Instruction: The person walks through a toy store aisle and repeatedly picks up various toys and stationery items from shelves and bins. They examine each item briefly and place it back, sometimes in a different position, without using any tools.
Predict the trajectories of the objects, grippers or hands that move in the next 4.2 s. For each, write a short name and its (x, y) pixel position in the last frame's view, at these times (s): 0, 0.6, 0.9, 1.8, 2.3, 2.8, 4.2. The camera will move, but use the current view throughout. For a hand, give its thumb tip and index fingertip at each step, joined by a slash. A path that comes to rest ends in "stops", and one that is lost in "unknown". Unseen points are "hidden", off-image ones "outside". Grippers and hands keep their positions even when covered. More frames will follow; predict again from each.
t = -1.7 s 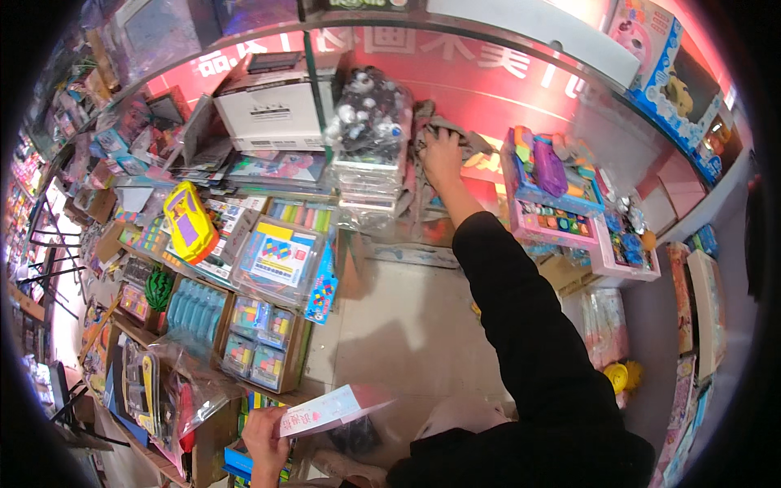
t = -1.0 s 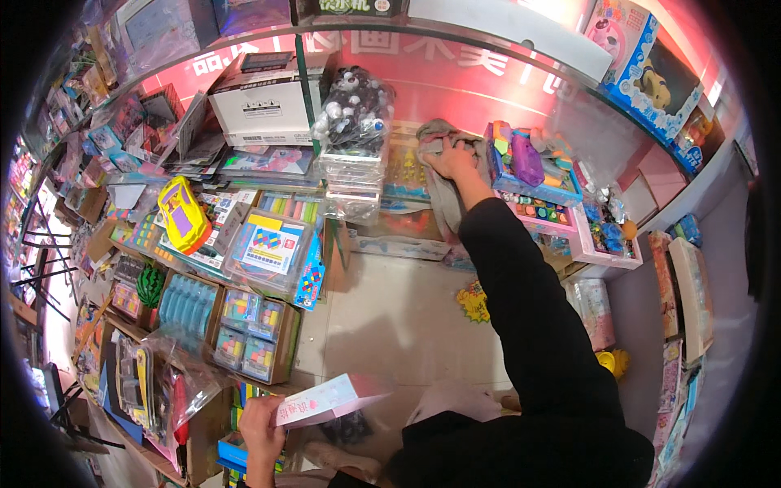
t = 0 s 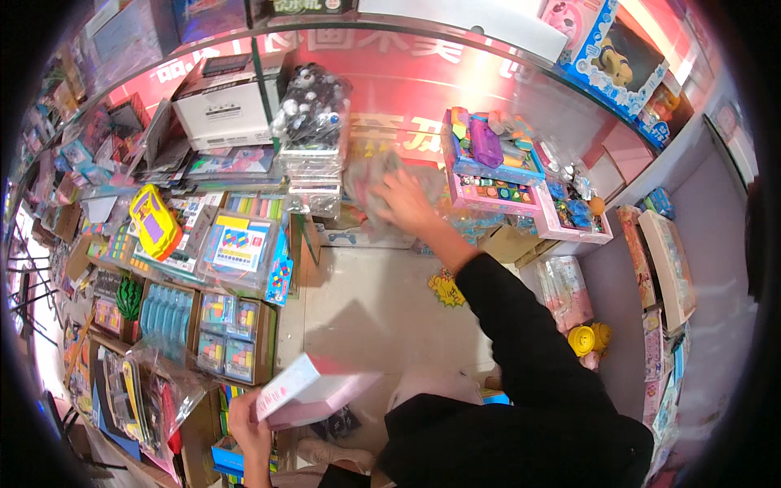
shallow pink box with white inside: (315, 392) (331, 281) (379, 233) (394, 245) (410, 305) (414, 247) (417, 218)
left hand: (258, 413)/(257, 396) (314, 359)/(298, 345) (399, 297)/(384, 289) (358, 322)/(346, 300) (335, 249)/(333, 220) (391, 318)/(364, 266) (387, 314)/(391, 277)
right hand: (383, 214)/(376, 196) (431, 344)/(422, 315) (445, 254)/(433, 246) (536, 254)/(545, 219) (517, 277)/(490, 258) (492, 263)/(481, 251) (484, 255)/(477, 234)

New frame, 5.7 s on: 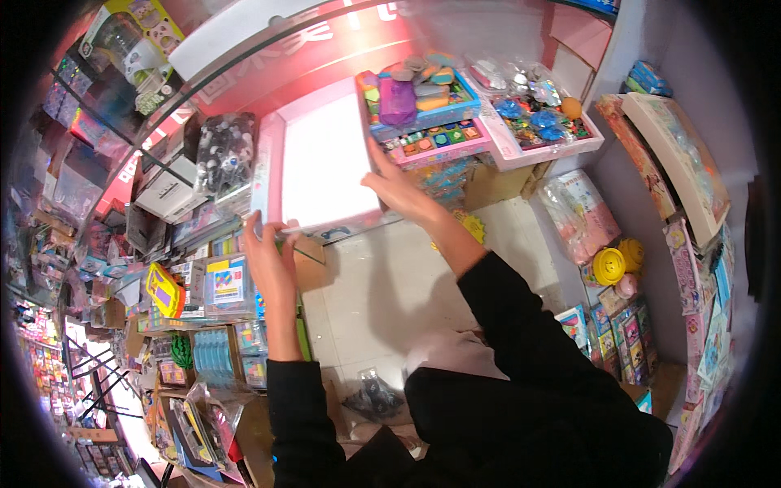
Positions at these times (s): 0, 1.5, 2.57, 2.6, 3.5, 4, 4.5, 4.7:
shallow pink box with white inside: (317, 159) (328, 169) (359, 137) (357, 137) (332, 160) stops
bunch of black items in clear wrappers: (372, 396) (372, 396) (372, 396) (372, 396) (389, 388) (342, 348) (299, 295) (314, 144)
left hand: (290, 234)/(280, 227) (318, 241)/(297, 214) (336, 409)/(335, 408) (353, 417)/(351, 418) (383, 386)/(394, 390) (348, 349)/(349, 341) (330, 324)/(304, 297) (336, 295)/(313, 267)
right hand: (363, 180)/(376, 141) (373, 199)/(377, 157) (294, 133)/(297, 126) (292, 130)/(295, 123) (379, 385)/(392, 379) (336, 348)/(338, 337) (311, 283)/(306, 257) (319, 147)/(322, 124)

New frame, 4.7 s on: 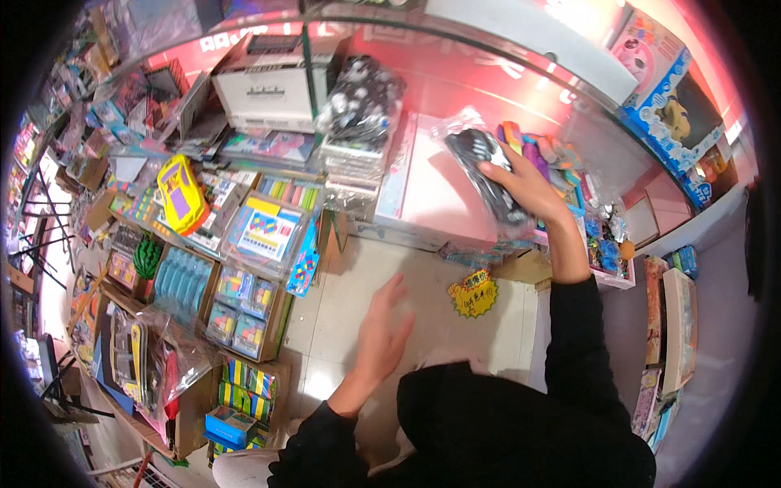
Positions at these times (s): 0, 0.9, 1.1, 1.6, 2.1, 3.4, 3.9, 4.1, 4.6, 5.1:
bunch of black items in clear wrappers: (486, 173) (455, 221) (460, 224) (463, 208) stops
purple plastic case: (536, 160) (536, 160) (536, 160) (532, 167) (461, 149) (433, 139) stops
yellow, purple and green eraser: (512, 141) (512, 141) (512, 141) (512, 141) (512, 141) (489, 128) (500, 146) stops
bunch of grey and orange erasers: hidden (551, 157) (551, 157) (551, 157) (551, 157) (551, 157) (551, 156) (542, 162) (561, 141) (467, 150)
left hand: (412, 315)/(402, 277) (433, 248)/(429, 178) (435, 248)/(428, 182) (447, 252)/(466, 193) (448, 254)/(456, 194) (448, 191)/(448, 165) (426, 205)/(438, 190) (429, 206)/(443, 193) (413, 209)/(427, 198) (411, 215)/(426, 206)
right hand: (479, 175)/(475, 149) (425, 196)/(420, 199) (430, 207)/(423, 199) (517, 184)/(536, 165) (460, 169)/(468, 147) (469, 139)/(475, 134) (524, 160)/(547, 137) (530, 163)/(538, 140) (557, 143)/(556, 129) (473, 129)/(484, 112)

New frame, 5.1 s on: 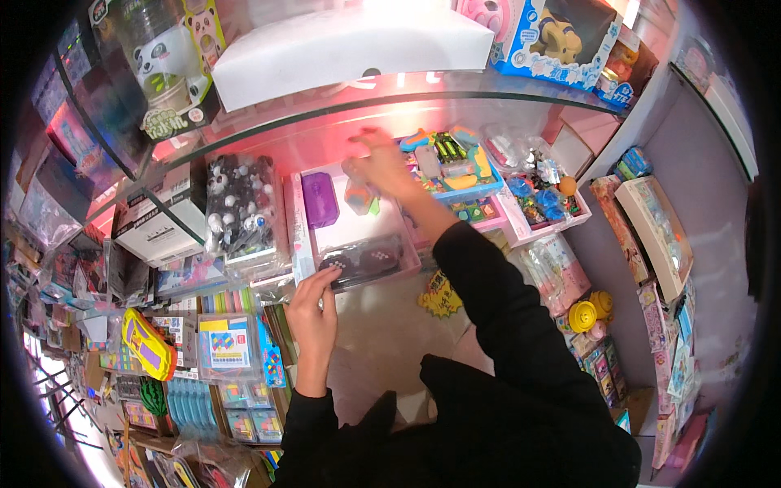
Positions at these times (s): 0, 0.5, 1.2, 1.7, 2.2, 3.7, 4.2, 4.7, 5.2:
blue and orange toy sword: (415, 142) (413, 137) (338, 190) stops
blue box of colorful erasers: (449, 166) (449, 166) (449, 166) (449, 166) (449, 166) (449, 166) (450, 166) (450, 172) (506, 253)
left hand: (328, 285)/(336, 271) (329, 288)/(338, 276) (327, 287)/(335, 276) (329, 284)/(338, 273) (340, 286)/(350, 275) (365, 220)/(367, 198) (346, 211)/(335, 181) (366, 211)/(350, 183) (467, 290)/(456, 263)
right hand: (355, 162)/(358, 139) (416, 152)/(409, 131) (445, 182)/(449, 162) (374, 192)/(366, 176) (447, 178)/(454, 170) (437, 142)/(446, 116) (389, 176)/(396, 147) (478, 210)/(471, 199) (536, 301)/(532, 292)

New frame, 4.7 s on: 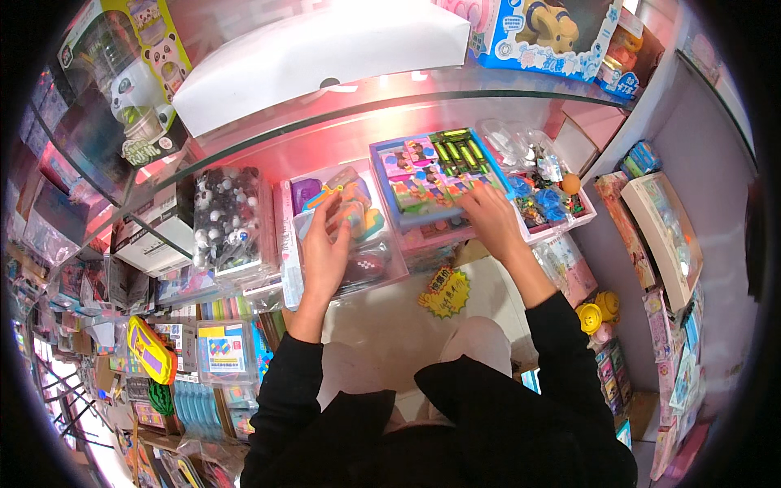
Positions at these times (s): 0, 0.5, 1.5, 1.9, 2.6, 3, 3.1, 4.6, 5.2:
blue box of colorful erasers: (439, 174) (498, 261) (544, 341) (506, 231) (324, 190) (329, 192) (331, 192) (439, 165) (437, 170)
left hand: (350, 220)/(334, 192) (455, 302)/(446, 271) (479, 276)/(480, 245) (348, 187)/(343, 175) (340, 263)/(335, 235) (338, 240)/(326, 235) (331, 238)/(322, 232) (422, 209)/(433, 190) (453, 316)/(466, 310)
right hand: (471, 214)/(462, 203) (530, 313)/(525, 304) (600, 356)/(593, 340) (579, 253)/(561, 245) (374, 176)/(366, 174) (396, 197)/(401, 182) (440, 220)/(440, 210) (501, 223)/(507, 217) (548, 209)/(565, 194)

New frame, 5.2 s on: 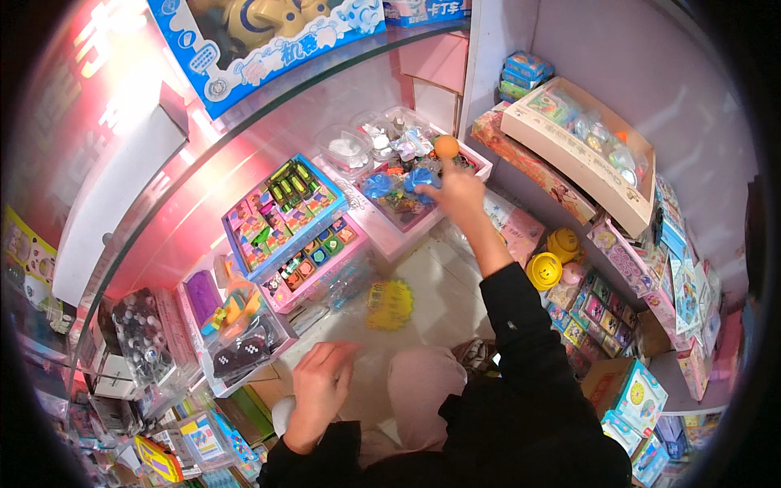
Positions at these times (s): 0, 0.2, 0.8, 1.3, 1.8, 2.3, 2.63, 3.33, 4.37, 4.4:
blue spinning top in clear bag: (421, 182) (439, 150) (376, 174) (411, 109) (401, 110) stops
left hand: (345, 358)/(353, 348) (335, 364)/(341, 351) (337, 368)/(342, 360) (324, 378)/(328, 372) (315, 382)/(318, 376) (315, 388)/(318, 381) (310, 391)/(313, 384) (327, 376)/(330, 369) (327, 336)/(330, 319) (327, 332)/(332, 315)
right hand: (427, 190)/(441, 162) (435, 162)/(448, 134) (381, 192)/(383, 161) (417, 115)/(421, 91) (419, 129)/(421, 124) (394, 155)/(380, 132) (402, 155)/(386, 131) (412, 125)/(412, 114) (394, 125)/(394, 120) (391, 146)/(389, 141)

